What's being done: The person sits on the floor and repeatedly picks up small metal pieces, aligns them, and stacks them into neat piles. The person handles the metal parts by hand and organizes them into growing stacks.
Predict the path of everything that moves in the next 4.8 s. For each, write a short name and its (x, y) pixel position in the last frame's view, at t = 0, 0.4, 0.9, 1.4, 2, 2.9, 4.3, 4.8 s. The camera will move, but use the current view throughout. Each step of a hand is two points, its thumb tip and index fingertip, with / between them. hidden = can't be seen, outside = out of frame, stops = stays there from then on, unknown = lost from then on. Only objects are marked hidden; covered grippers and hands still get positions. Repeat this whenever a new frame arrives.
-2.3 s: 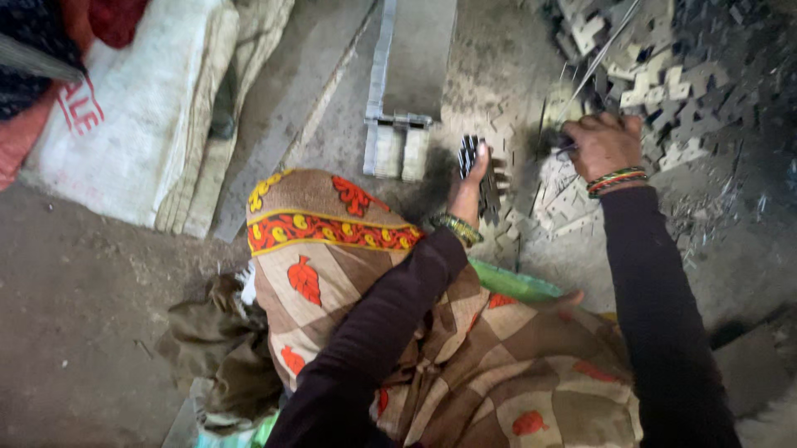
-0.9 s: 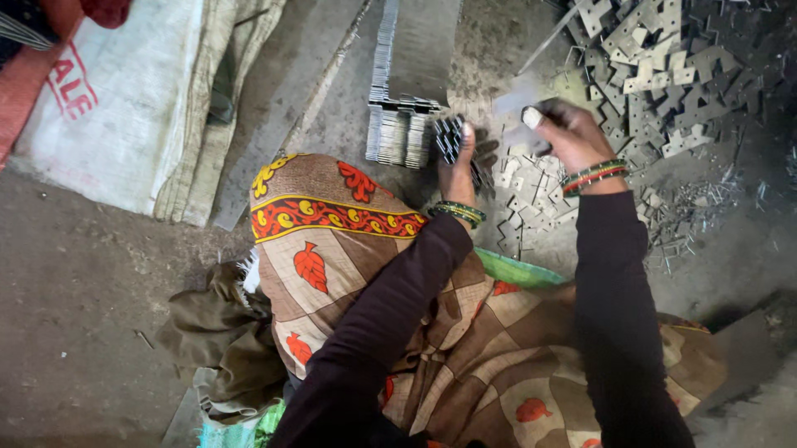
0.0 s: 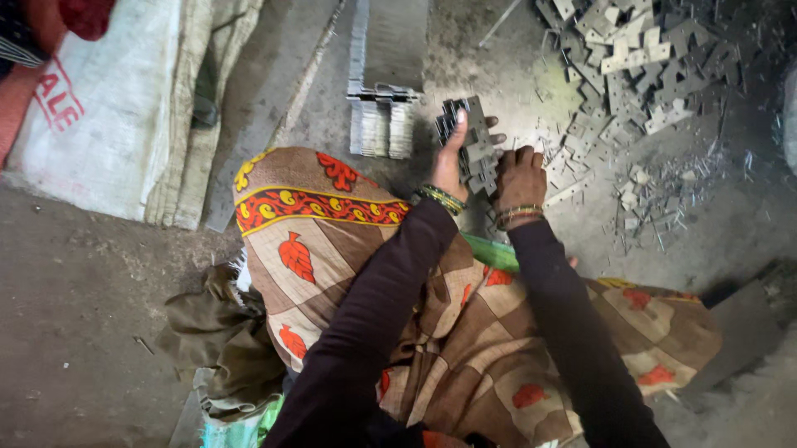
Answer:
stack of notched metal hinge plates: (467, 139) (467, 149) (480, 163) (499, 153) (500, 156) (479, 146) (495, 157) (493, 170)
left hand: (458, 117)/(491, 121) (465, 125)/(490, 130) (485, 138)/(503, 144) (490, 133)/(519, 141) (490, 136)/(514, 141) (483, 130)/(497, 134) (481, 134)/(522, 137) (501, 153)/(514, 154)
right hand: (499, 173)/(508, 156) (546, 196)/(557, 181) (535, 173)/(567, 159) (571, 142)/(598, 137) (560, 156)/(582, 119) (521, 192)/(518, 180) (583, 236)/(590, 207) (575, 193)/(595, 192)

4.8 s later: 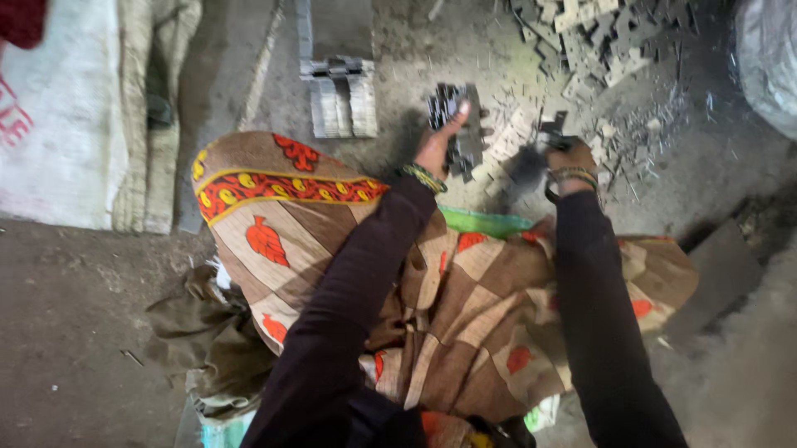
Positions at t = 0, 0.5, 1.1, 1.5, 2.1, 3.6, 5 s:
stack of notched metal hinge plates: (458, 127) (455, 119) (458, 117) (462, 113) (458, 104) (456, 99) (442, 116)
left hand: (463, 107)/(478, 109) (466, 104)/(473, 109) (458, 99)/(473, 103) (459, 102)/(472, 102) (453, 92)/(473, 86) (461, 87)/(466, 84) (448, 100)/(455, 94)
right hand: (548, 146)/(567, 143) (556, 138)/(560, 134) (537, 143)/(537, 117) (498, 171)/(520, 143) (502, 157)/(530, 156) (559, 62)/(565, 38) (578, 114)/(588, 106)

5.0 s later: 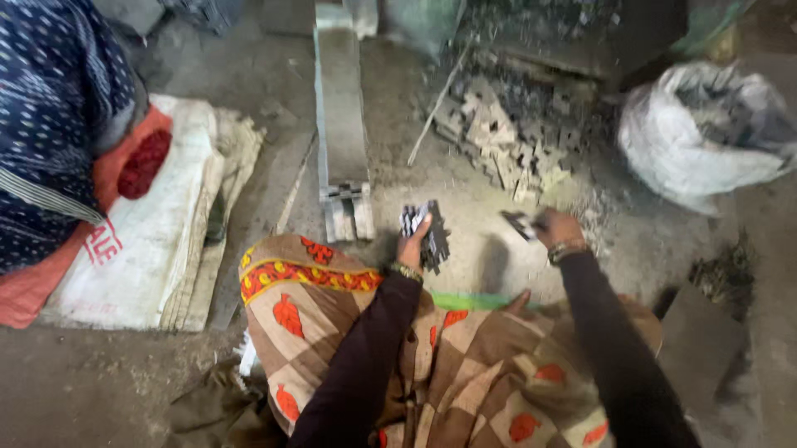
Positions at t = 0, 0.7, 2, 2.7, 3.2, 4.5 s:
stack of notched metal hinge plates: (425, 233) (431, 238) (452, 251) (460, 251) (458, 254) (437, 260)
left hand: (426, 220)/(433, 218) (409, 230)/(435, 225) (441, 269)/(434, 231) (450, 267)/(451, 240) (455, 243)/(451, 242) (421, 288)/(409, 232)
right hand: (532, 226)/(538, 219) (429, 259)/(442, 230) (449, 275)/(474, 235) (457, 271)/(463, 232) (453, 261)/(452, 243) (450, 281)/(451, 246)

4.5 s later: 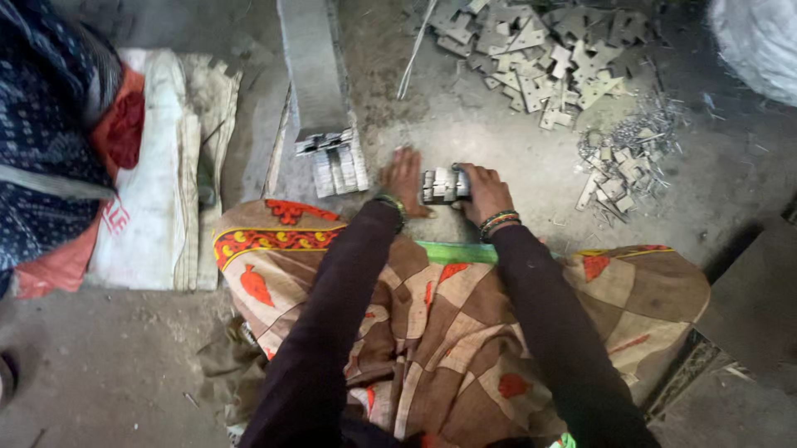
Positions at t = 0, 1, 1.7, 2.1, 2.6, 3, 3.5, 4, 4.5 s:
stack of notched metal hinge plates: (445, 185) (451, 149) outside outside outside stops
small bunch of notched metal hinge plates: hidden hidden hidden hidden hidden (429, 154) (427, 150) (436, 160) (427, 200)
left hand: (432, 215)/(416, 155) (427, 137)/(426, 129) (318, 99)/(256, 44) (317, 103)/(268, 57) (325, 88)/(298, 43) (444, 153)/(451, 139) (440, 153)/(444, 139) (449, 158)/(456, 145) (439, 200)/(450, 184)
right hand: (461, 206)/(461, 168) (436, 175)/(454, 116) (308, 3)/outside unknown

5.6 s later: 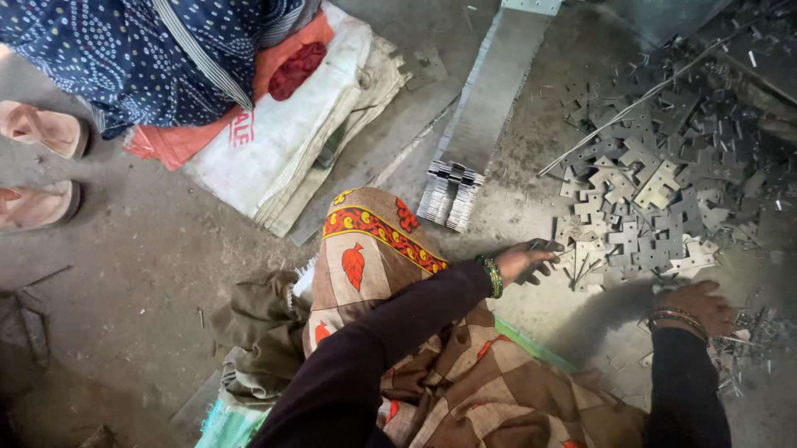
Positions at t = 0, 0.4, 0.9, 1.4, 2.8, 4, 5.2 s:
small bunch of notched metal hinge plates: (538, 253) (532, 250) (527, 252) (532, 260) (538, 251) (530, 237) (547, 262)
left hand: (552, 258)/(562, 253) (541, 246)/(548, 250) (540, 241)/(549, 241) (546, 242)/(551, 255) (540, 232)/(555, 242) (526, 222)/(548, 234) (554, 239)/(568, 256)
right hand: (665, 297)/(727, 288) (643, 291)/(678, 296) (666, 304)/(682, 295) (576, 280)/(590, 273) (593, 267)/(610, 260) (583, 266)/(614, 265) (652, 295)/(674, 281)

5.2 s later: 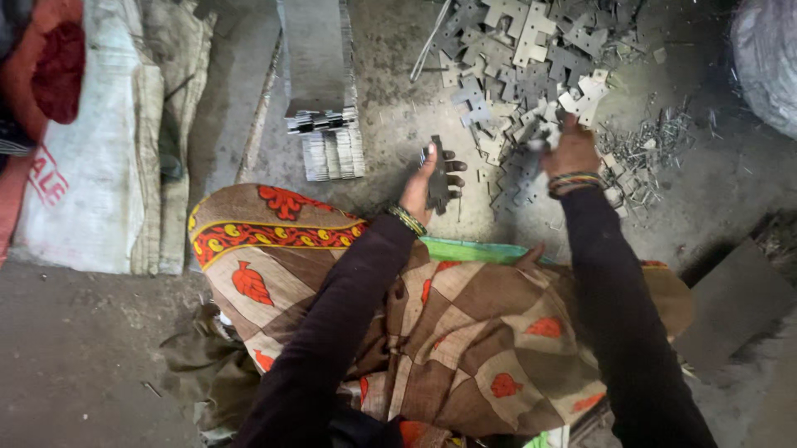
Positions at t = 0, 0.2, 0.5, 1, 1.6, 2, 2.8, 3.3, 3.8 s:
small bunch of notched metal hinge plates: (436, 174) (433, 175) (446, 173) (445, 178) (453, 183) (445, 180) (446, 172) (425, 164) (420, 168)
left hand: (431, 148)/(454, 157) (428, 148)/(454, 154) (426, 147)/(456, 154) (433, 147)/(462, 156) (442, 150)/(470, 166) (437, 152)/(462, 162) (439, 143)/(463, 150) (409, 145)/(438, 142) (405, 143)/(428, 143)
right hand: (545, 151)/(559, 128) (549, 143)/(563, 131) (523, 154)/(537, 141) (525, 167)/(534, 142) (515, 183)/(519, 160) (525, 192)/(507, 181) (502, 177)/(500, 161) (510, 186)/(541, 166) (470, 201)/(491, 173)

